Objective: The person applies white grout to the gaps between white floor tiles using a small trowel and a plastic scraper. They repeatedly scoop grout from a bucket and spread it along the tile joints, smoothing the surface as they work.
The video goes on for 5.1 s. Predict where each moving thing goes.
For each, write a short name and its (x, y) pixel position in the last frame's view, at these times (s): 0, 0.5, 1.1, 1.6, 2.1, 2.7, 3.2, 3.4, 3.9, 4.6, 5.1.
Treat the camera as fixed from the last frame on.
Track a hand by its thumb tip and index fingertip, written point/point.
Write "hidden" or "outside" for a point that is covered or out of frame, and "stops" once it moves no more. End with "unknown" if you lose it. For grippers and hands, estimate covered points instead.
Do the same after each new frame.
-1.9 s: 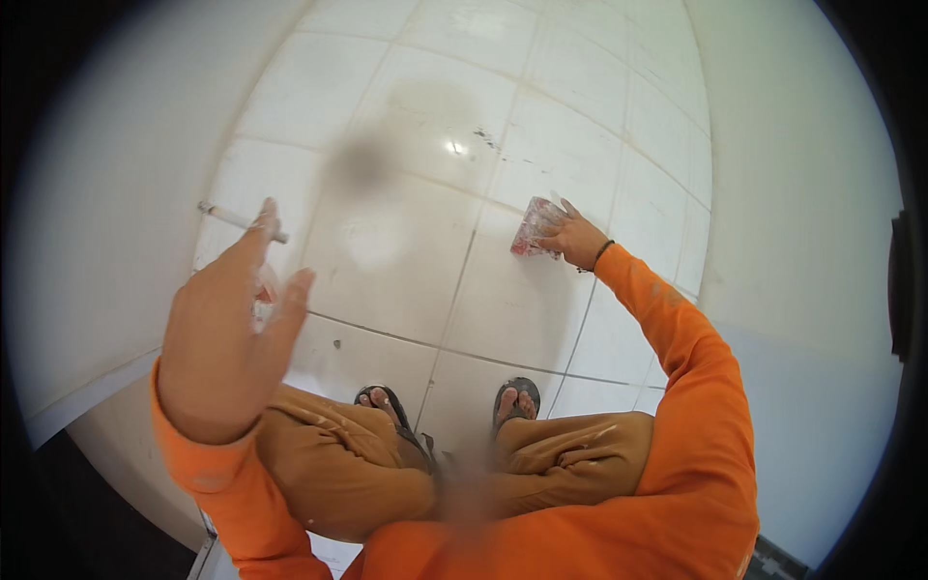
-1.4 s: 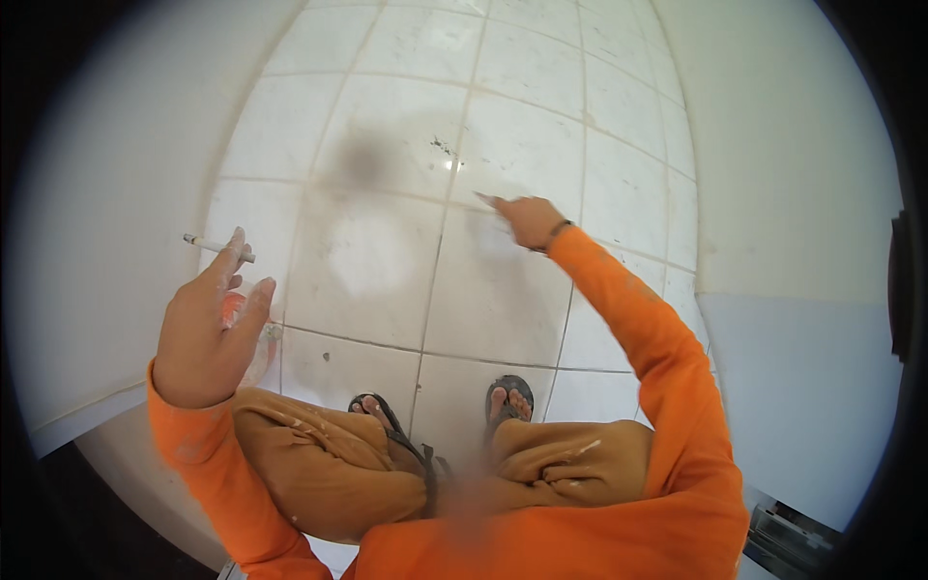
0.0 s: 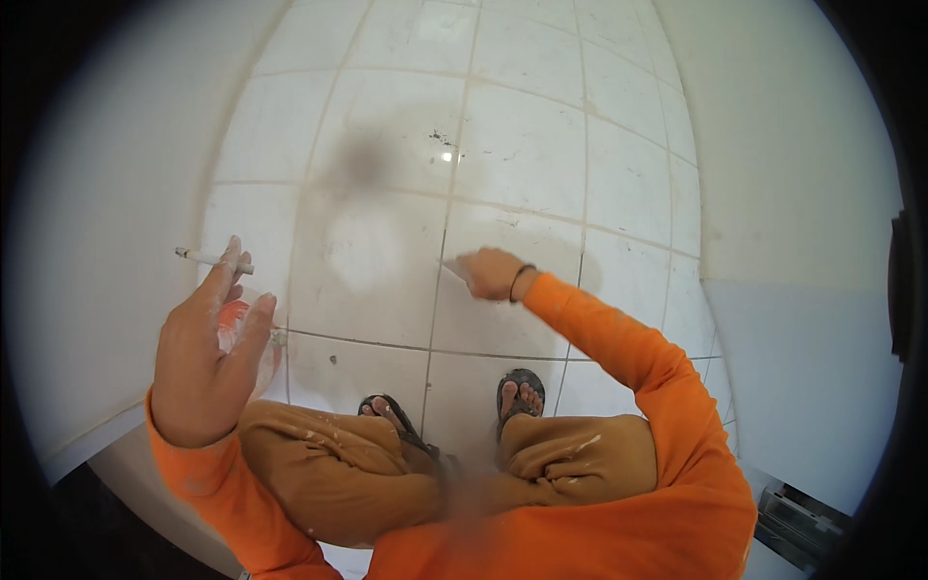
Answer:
red plastic scraper: (455, 270) (437, 305) (456, 204) (446, 262) (467, 288) (467, 244) (541, 225) (539, 296) (560, 201) (564, 258) (515, 242)
cigarette: (215, 261) (204, 267) (214, 259) (212, 260) (214, 260) (210, 261) (223, 260) (227, 267) (218, 263) (250, 263) (226, 271)
left hand: (258, 305)/(234, 245) (247, 305)/(223, 251) (258, 298)/(233, 247) (257, 303)/(233, 242) (256, 300)/(233, 246) (254, 302)/(230, 250) (259, 306)/(243, 244) (268, 319)/(250, 251) (250, 306)/(235, 247) (288, 320)/(269, 251) (269, 321)/(249, 256)
right hand: (475, 279)/(462, 270) (452, 314)/(437, 306) (477, 211)/(455, 216) (462, 281)/(452, 272) (481, 300)/(463, 286) (484, 260)/(471, 247) (564, 243)/(537, 235) (548, 315)/(533, 296) (583, 217)/(560, 205) (589, 278)/(566, 261) (524, 265)/(505, 259)

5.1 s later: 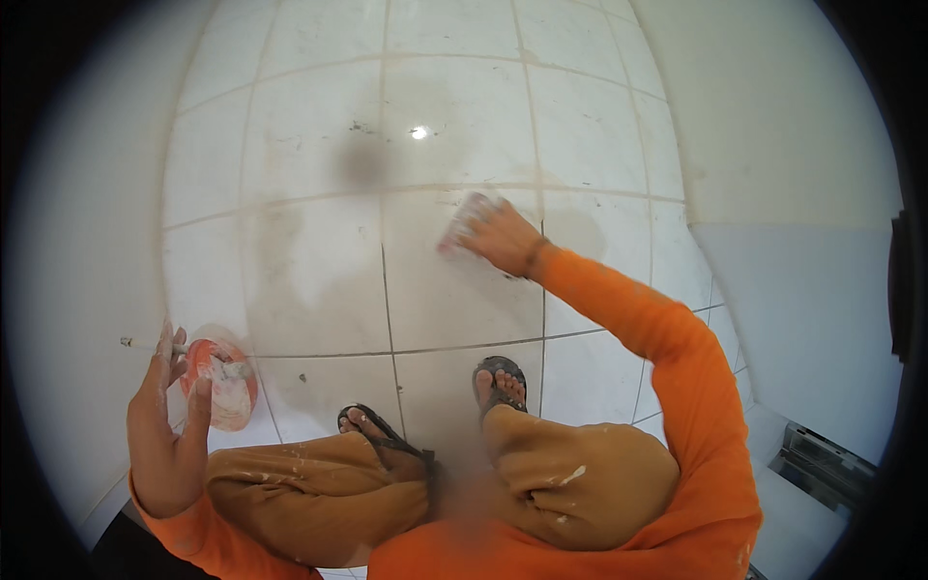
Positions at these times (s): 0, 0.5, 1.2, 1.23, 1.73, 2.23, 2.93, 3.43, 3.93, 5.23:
red plastic scraper: (465, 223) (414, 188) (406, 188) (405, 189) (523, 205) (451, 213) (496, 169) (538, 311) (580, 182) (628, 186)
cigarette: (152, 347) (161, 336) (160, 341) (158, 341) (152, 351) (152, 354) (150, 351) (169, 352) (145, 366) (167, 346)
left hand: (197, 383)/(171, 324) (209, 380)/(183, 317) (204, 388)/(178, 326) (203, 389)/(177, 328) (205, 405)/(172, 336) (205, 406)/(172, 334) (196, 396)/(170, 332) (220, 423)/(194, 337) (180, 392)/(162, 338) (198, 387)/(181, 330)
right hand: (480, 246)/(458, 243) (444, 201)/(425, 206) (424, 194)/(412, 208) (422, 196)/(410, 210) (534, 210)/(521, 217) (468, 231)/(456, 236) (521, 179)/(501, 184) (569, 318)/(546, 298) (590, 206)/(580, 178) (622, 202)/(621, 191)

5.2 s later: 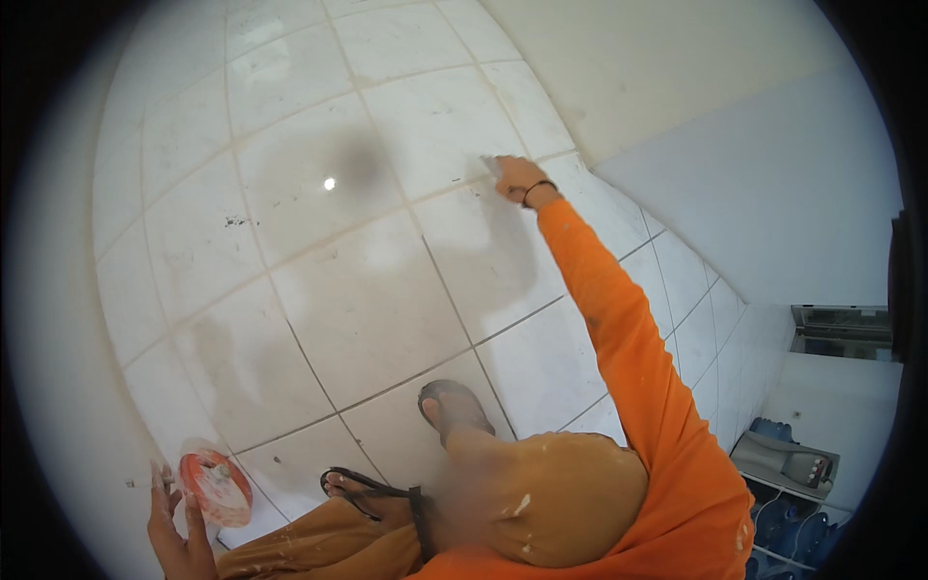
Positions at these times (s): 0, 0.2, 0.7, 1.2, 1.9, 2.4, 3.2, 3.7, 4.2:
red plastic scraper: (493, 167) (523, 161) (542, 164) (524, 162) (542, 147) (523, 149) (501, 171) (436, 179) (472, 166)
cigarette: (149, 483) (147, 492) (155, 479) (157, 469) (157, 479) (158, 464) (156, 476) (155, 478) hidden
left hand: (182, 506)/(153, 467) (182, 504)/(159, 477) (188, 492)/(169, 469) (190, 483)/(174, 464) (188, 489)/(169, 467) (196, 476)/(180, 461) (195, 491)/(173, 464) (194, 494)/(175, 464) unknown
right hand: (491, 186)/(489, 174) (531, 165)/(527, 161) (549, 166)/(543, 157) (535, 185)/(513, 163) (546, 159)/(546, 151) (533, 163)/(525, 150) (515, 197)/(499, 172) (440, 205)/(437, 188) (502, 192)/(484, 171)

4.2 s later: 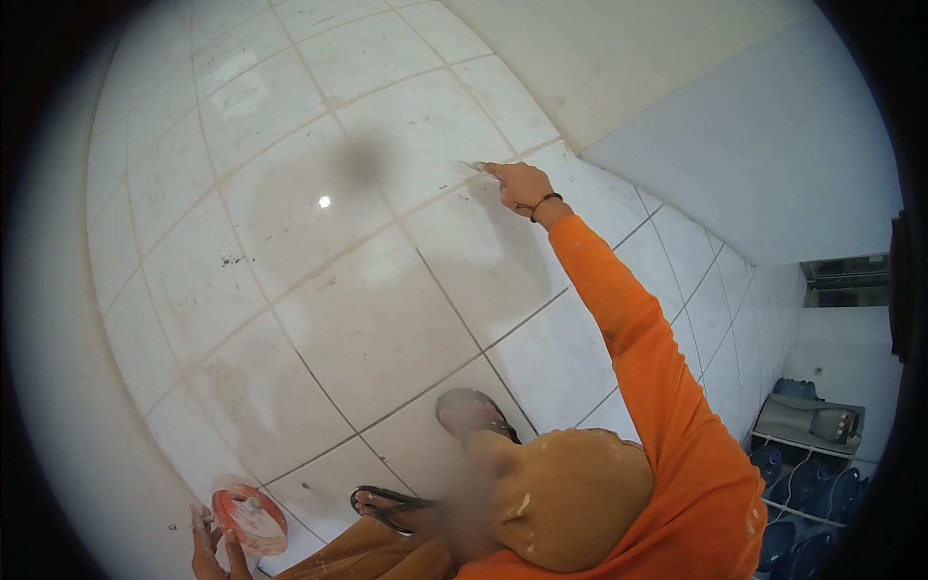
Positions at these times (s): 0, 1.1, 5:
red plastic scraper: (476, 168) (464, 271) (522, 368)
right hand: (509, 192)/(488, 171) (494, 282)/(466, 262) (550, 363)/(523, 363)

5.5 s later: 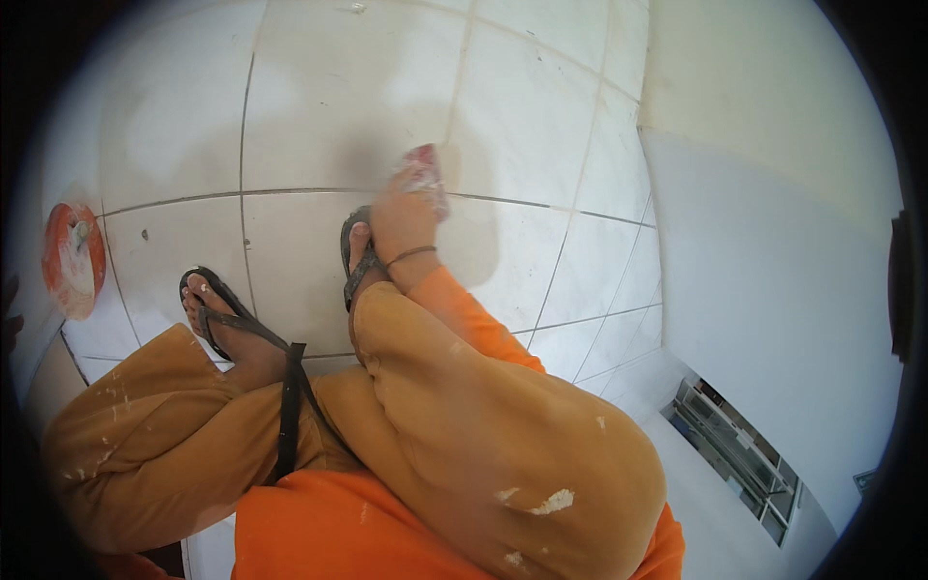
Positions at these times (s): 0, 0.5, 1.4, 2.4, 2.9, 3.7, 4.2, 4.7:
red plastic scraper: (425, 177) (433, 112) (421, 250) (463, 236) (461, 178) (411, 242) (439, 234) (454, 69)
cigarette: hidden hidden (48, 201) (45, 165) (48, 159) (45, 159) (39, 191) (51, 157)
right hand: (396, 198)/(419, 161) (455, 143)/(432, 117) (427, 276)/(416, 250) (475, 260)/(466, 234) (442, 214)/(462, 179) (427, 267)/(408, 234) (457, 259)/(434, 233) (472, 102)/(451, 73)

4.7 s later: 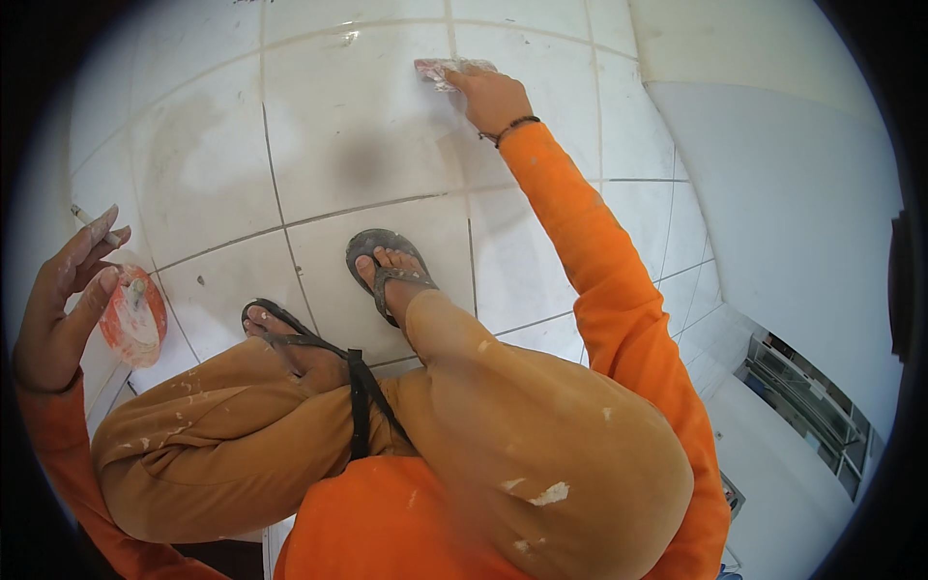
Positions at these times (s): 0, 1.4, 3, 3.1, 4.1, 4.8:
red plastic scraper: (450, 72) (588, 199) (546, 200) (535, 198) (515, 196) (480, 210)
cigarette: (96, 226) (77, 248) (89, 226) (74, 236) (78, 247) (85, 237)
left hand: (100, 280)/(102, 220) (83, 286)/(89, 235) (80, 273)/(90, 222) (76, 276)/(85, 224) (82, 287)/(88, 237) (84, 276)/(94, 226)
right hand: (474, 99)/(448, 77) (591, 231)/(590, 198) (544, 233)/(534, 210) (547, 227)/(538, 205) (527, 231)/(517, 209) (473, 254)/(475, 215)

